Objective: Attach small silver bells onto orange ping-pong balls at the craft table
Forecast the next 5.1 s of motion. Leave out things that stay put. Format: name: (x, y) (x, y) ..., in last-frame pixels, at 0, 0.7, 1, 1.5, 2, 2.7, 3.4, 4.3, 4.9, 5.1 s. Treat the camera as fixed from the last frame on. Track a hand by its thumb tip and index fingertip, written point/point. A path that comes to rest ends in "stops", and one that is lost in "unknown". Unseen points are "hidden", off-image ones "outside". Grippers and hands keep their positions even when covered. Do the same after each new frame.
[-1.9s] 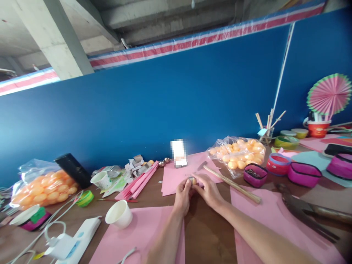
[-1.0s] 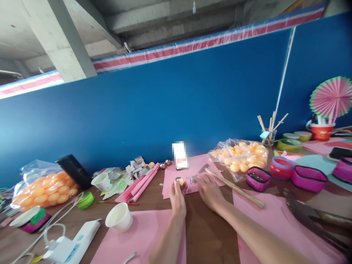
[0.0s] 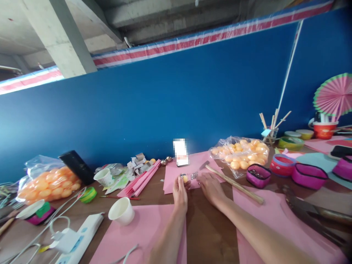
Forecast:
orange ping-pong ball with silver bell: (185, 178) (191, 180) (191, 178) stops
left hand: (180, 177)/(183, 175) (189, 178)/(186, 172) (187, 177)/(187, 172) (188, 178)/(187, 172) (191, 180)/(189, 173) stops

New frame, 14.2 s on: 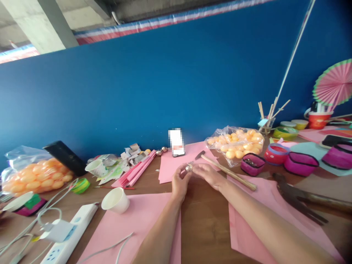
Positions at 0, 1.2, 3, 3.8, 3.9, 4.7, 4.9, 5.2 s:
left hand: (191, 173)/(187, 163) (187, 169)/(186, 164) (182, 167)/(182, 165) stops
right hand: (194, 169)/(189, 168) (196, 166)/(197, 168) (203, 182)/(198, 179) (200, 180)/(198, 182) (200, 180)/(198, 182) stops

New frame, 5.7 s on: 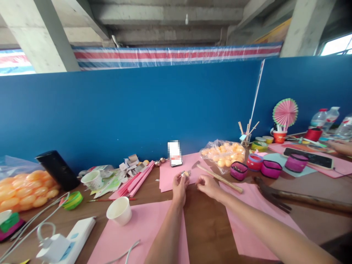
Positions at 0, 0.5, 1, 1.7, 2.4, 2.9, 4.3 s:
right hand: (199, 185)/(197, 185) (197, 182)/(198, 184) (193, 173)/(193, 176) (195, 175)/(193, 176) stops

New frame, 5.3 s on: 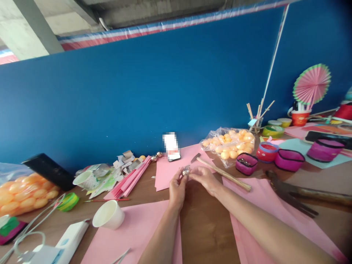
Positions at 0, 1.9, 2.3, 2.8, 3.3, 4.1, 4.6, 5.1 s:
small hammer with light wooden handle: (220, 172) (211, 169) (209, 169) (203, 178) (201, 184) (205, 182) stops
right hand: (191, 175)/(191, 173) (218, 177)/(210, 165) (225, 178)/(214, 169) (227, 197)/(214, 180) (225, 201)/(213, 184) (224, 196)/(215, 184) (223, 200)/(214, 186) (222, 200)/(215, 187)

